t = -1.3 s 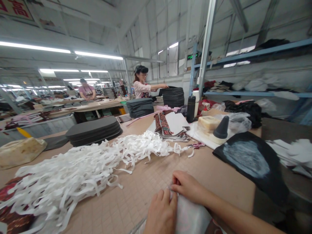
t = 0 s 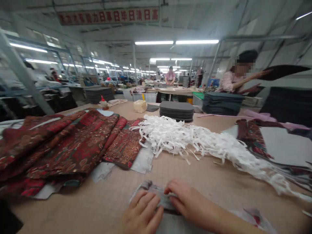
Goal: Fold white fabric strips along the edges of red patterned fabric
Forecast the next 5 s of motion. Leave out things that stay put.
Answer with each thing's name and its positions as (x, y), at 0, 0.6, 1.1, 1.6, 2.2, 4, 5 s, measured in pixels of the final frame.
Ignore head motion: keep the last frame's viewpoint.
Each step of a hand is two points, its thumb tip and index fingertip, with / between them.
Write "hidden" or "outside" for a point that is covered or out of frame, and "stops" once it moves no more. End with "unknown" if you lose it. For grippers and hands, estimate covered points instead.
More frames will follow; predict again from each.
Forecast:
red patterned fabric panel with white backing: (170, 222) (143, 224) (142, 225) (145, 227) (144, 225) (197, 227) hidden
left hand: (153, 218)/(162, 211) (133, 211)/(138, 210) (133, 207)/(136, 211) (135, 212)/(138, 212) (136, 208)/(138, 211) unknown
right hand: (173, 199)/(164, 200) (155, 209)/(153, 210) (145, 200)/(140, 204) (142, 194)/(140, 199) (147, 204)/(143, 205) (223, 233)/(218, 231) (169, 141)/(167, 141)

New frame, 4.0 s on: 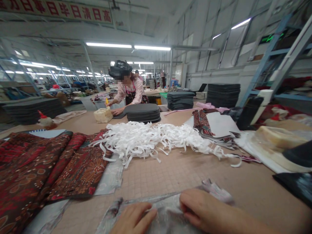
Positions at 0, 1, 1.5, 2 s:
white fabric strip: hidden hidden (144, 163) (174, 151)
right hand: (189, 215)/(185, 215) (137, 147)/(136, 148) (151, 164)/(148, 165) (178, 155)/(182, 160)

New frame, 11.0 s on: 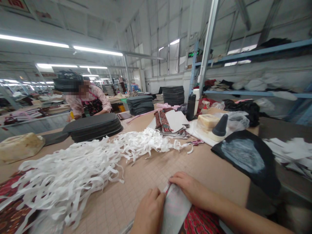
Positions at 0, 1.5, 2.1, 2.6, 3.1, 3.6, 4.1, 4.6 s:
red patterned fabric panel with white backing: (173, 213) (158, 226) outside outside outside outside outside outside
right hand: (178, 184)/(168, 185) (173, 199)/(168, 199) (165, 210)/(159, 215) outside outside outside outside outside

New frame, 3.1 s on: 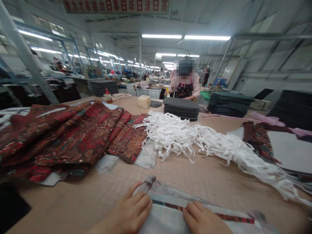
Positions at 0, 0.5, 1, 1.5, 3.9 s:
red patterned fabric panel with white backing: (173, 220) (149, 221) (148, 223) (150, 218) (219, 231)
left hand: (148, 211)/(154, 206) (139, 202)/(141, 208) (138, 202)/(139, 209) (135, 201)/(139, 194) unknown
right hand: (184, 213)/(182, 217) (149, 205)/(146, 207) (151, 212)/(149, 209) (160, 202)/(155, 202) (261, 231)/(247, 223)

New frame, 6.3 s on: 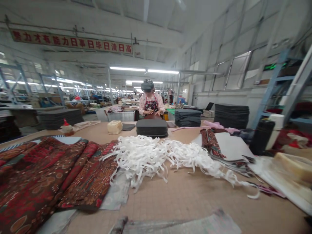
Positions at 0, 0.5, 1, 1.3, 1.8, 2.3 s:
white fabric strip: hidden hidden hidden (170, 170) (237, 142) (179, 172)

